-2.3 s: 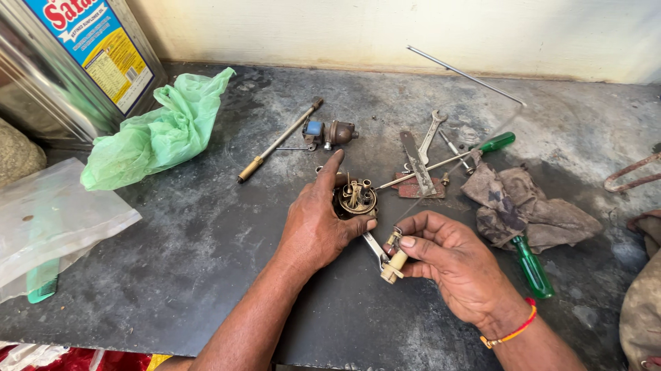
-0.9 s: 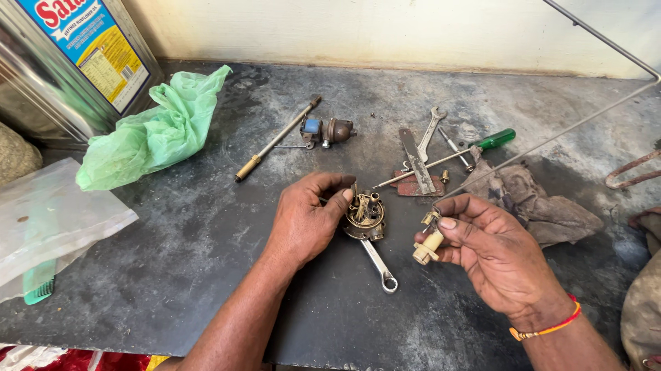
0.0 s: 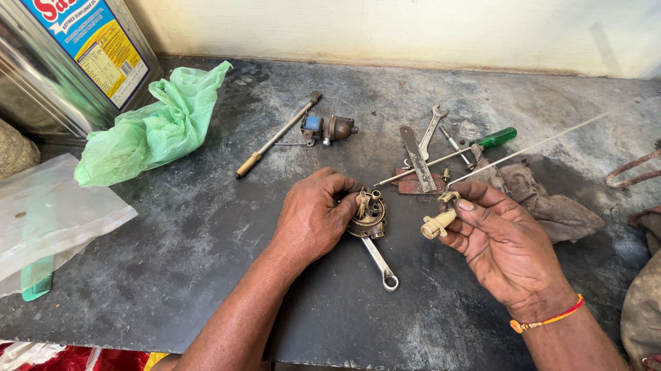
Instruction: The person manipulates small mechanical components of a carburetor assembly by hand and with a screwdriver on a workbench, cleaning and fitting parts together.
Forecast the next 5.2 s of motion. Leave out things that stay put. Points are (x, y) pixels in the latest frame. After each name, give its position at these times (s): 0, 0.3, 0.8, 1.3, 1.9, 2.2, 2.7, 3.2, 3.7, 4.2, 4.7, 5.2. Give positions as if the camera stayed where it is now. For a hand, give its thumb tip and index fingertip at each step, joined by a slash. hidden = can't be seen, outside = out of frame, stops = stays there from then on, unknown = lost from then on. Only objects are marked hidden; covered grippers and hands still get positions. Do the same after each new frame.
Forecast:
cream plastic valve housing with long bent wire rod: (439, 223) (446, 220) (445, 219) (446, 216) (447, 208) (442, 211) (432, 215) (421, 223) (417, 228) (415, 229) (415, 229) (415, 222)
small brass needle pin: hidden hidden hidden hidden (348, 185) (367, 201) (404, 234) (402, 237) hidden hidden hidden hidden
left hand: (359, 198)/(357, 190) (359, 198)/(358, 192) (356, 180)/(351, 186) (351, 193)/(346, 191) (345, 192)/(342, 186) (358, 203)/(355, 194) (401, 245)/(399, 236) (399, 247)/(397, 240) (403, 247)/(393, 230) (406, 248)/(399, 229) (405, 241)/(406, 227) (408, 236)/(410, 226)
right hand: (465, 205)/(453, 192) (465, 202)/(454, 193) (464, 203)/(453, 194) (466, 200)/(457, 191) (469, 197)/(462, 185) (466, 197)/(463, 184) (456, 201)/(455, 187) (444, 211)/(442, 191) (437, 214)/(431, 195) (433, 213)/(428, 194) stops

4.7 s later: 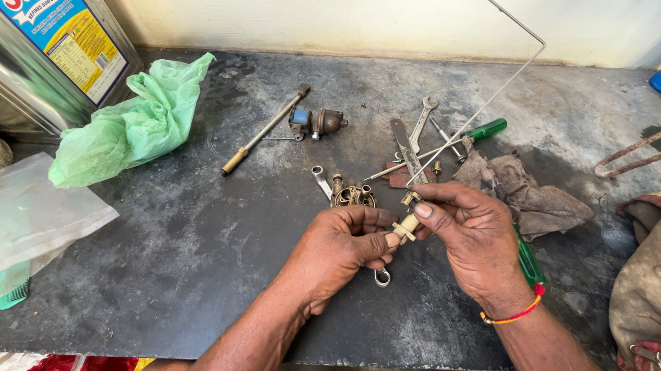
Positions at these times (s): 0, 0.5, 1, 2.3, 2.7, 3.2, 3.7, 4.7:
cream plastic valve housing with long bent wire rod: (407, 226) (406, 218) (390, 199) (388, 197) (385, 199) (385, 202) (384, 208) (407, 199)
left hand: (397, 238)/(397, 224) (400, 233)/(402, 222) (384, 216)/(391, 208) (391, 214)/(397, 202) (392, 215)/(394, 209) (392, 221)/(397, 207) (394, 228)/(397, 202) (360, 196)/(366, 160)
right hand: (421, 208)/(415, 190) (422, 210)/(417, 187) (409, 238)/(404, 197) (411, 227)/(411, 208) (417, 221)/(411, 207) (413, 228)/(403, 205) (408, 234)/(408, 208) (430, 228)/(428, 206)

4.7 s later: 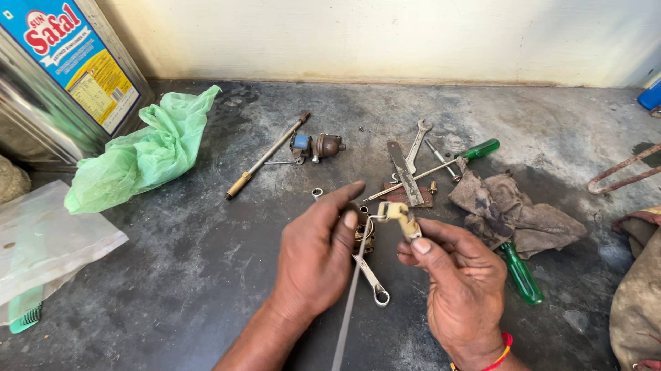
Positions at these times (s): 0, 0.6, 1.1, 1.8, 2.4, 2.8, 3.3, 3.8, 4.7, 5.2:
cream plastic valve housing with long bent wire rod: (401, 217) (410, 235) stops
left hand: (355, 215)/(360, 181) (379, 234)/(400, 219) (371, 226)/(395, 218) (368, 226)/(390, 222) (370, 229)/(390, 224) (369, 228)/(388, 225) (369, 229)/(387, 225) (371, 229)/(388, 226) (378, 230)/(393, 226) (383, 234)/(396, 229)
right hand: (423, 244)/(422, 224) (436, 252)/(441, 222) (447, 245)/(440, 225) (452, 239)/(444, 224) (451, 236)/(444, 224) (452, 236)/(445, 224) (453, 238)/(444, 225) (448, 239)/(440, 229) (440, 239)/(430, 227) (437, 239)/(427, 226)

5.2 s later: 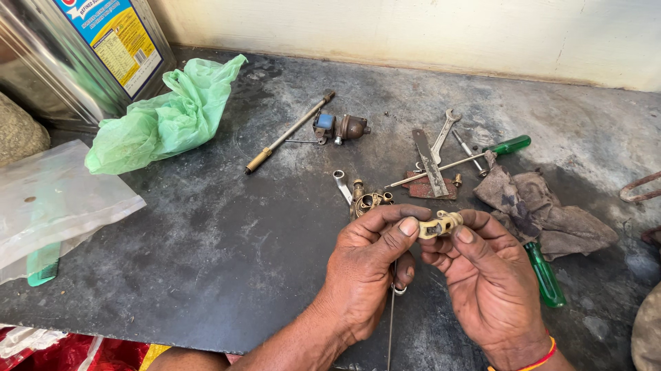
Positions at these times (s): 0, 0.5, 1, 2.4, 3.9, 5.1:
cream plastic valve housing with long bent wire rod: (440, 226) (441, 224) (443, 223) (426, 233) (411, 250) (378, 261)
left hand: (413, 222)/(426, 217) (413, 221)/(428, 213) (415, 228)/(425, 213) (427, 246)/(432, 206) (422, 282)/(425, 225) (363, 289)/(368, 250)
right hand: (466, 233)/(457, 219) (465, 229)/(457, 220) (475, 226)/(468, 219) (444, 231)/(431, 230) (435, 247)/(419, 246) (401, 260)/(387, 262)

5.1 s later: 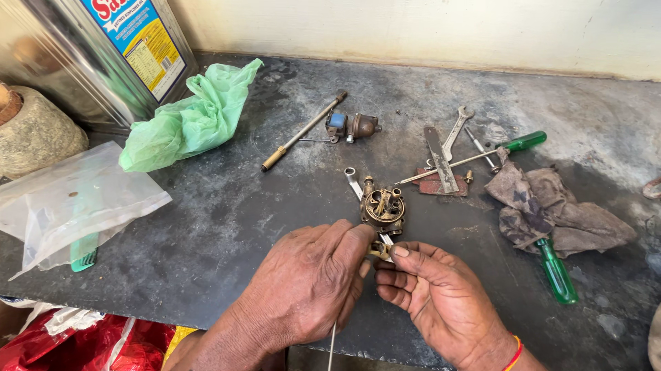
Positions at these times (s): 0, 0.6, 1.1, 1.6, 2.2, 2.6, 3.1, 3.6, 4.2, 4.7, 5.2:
cream plastic valve housing with long bent wire rod: (380, 250) (387, 247) (387, 234) (394, 225) (400, 249) (399, 252) (420, 237) (478, 194) (460, 207) (420, 226) (404, 248)
left hand: (363, 274)/(367, 238) (367, 259)/(366, 240) (363, 245)/(367, 221) (379, 228)/(378, 212) (379, 268)/(384, 235) (381, 276)/(393, 231) (358, 284)/(360, 221) (328, 339)/(318, 294) (378, 357)/(369, 308) (428, 303)/(416, 195) (421, 283)/(400, 234)
right hand: (405, 251)/(391, 252) (411, 250)/(391, 248) (413, 255)/(396, 244) (423, 244)/(414, 236) (431, 249)/(418, 245) (424, 256)/(411, 252) (455, 242)/(444, 241) (512, 206)/(498, 205) (492, 217)/(478, 217) (440, 234)/(427, 235) (424, 247)/(413, 249)

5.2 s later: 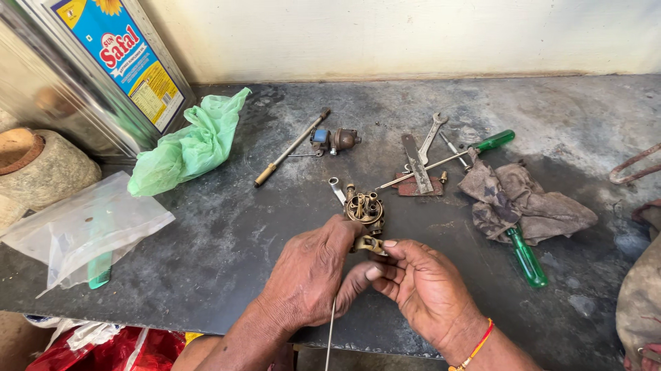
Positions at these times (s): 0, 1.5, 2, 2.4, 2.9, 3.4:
cream plastic valve housing with long bent wire rod: (372, 245) (359, 237) (321, 188) (320, 162) (321, 158) (333, 165)
left hand: (381, 273)/(361, 231) (357, 246)/(354, 221) (316, 188)/(311, 175) (307, 157)/(313, 153) (303, 153)/(313, 152) (320, 162)/(327, 159)
right hand: (394, 244)/(386, 246) (391, 245)/(371, 248) (394, 233)/(383, 229) (348, 218)/(359, 201) (347, 213)/(354, 202) (349, 213)/(355, 202)

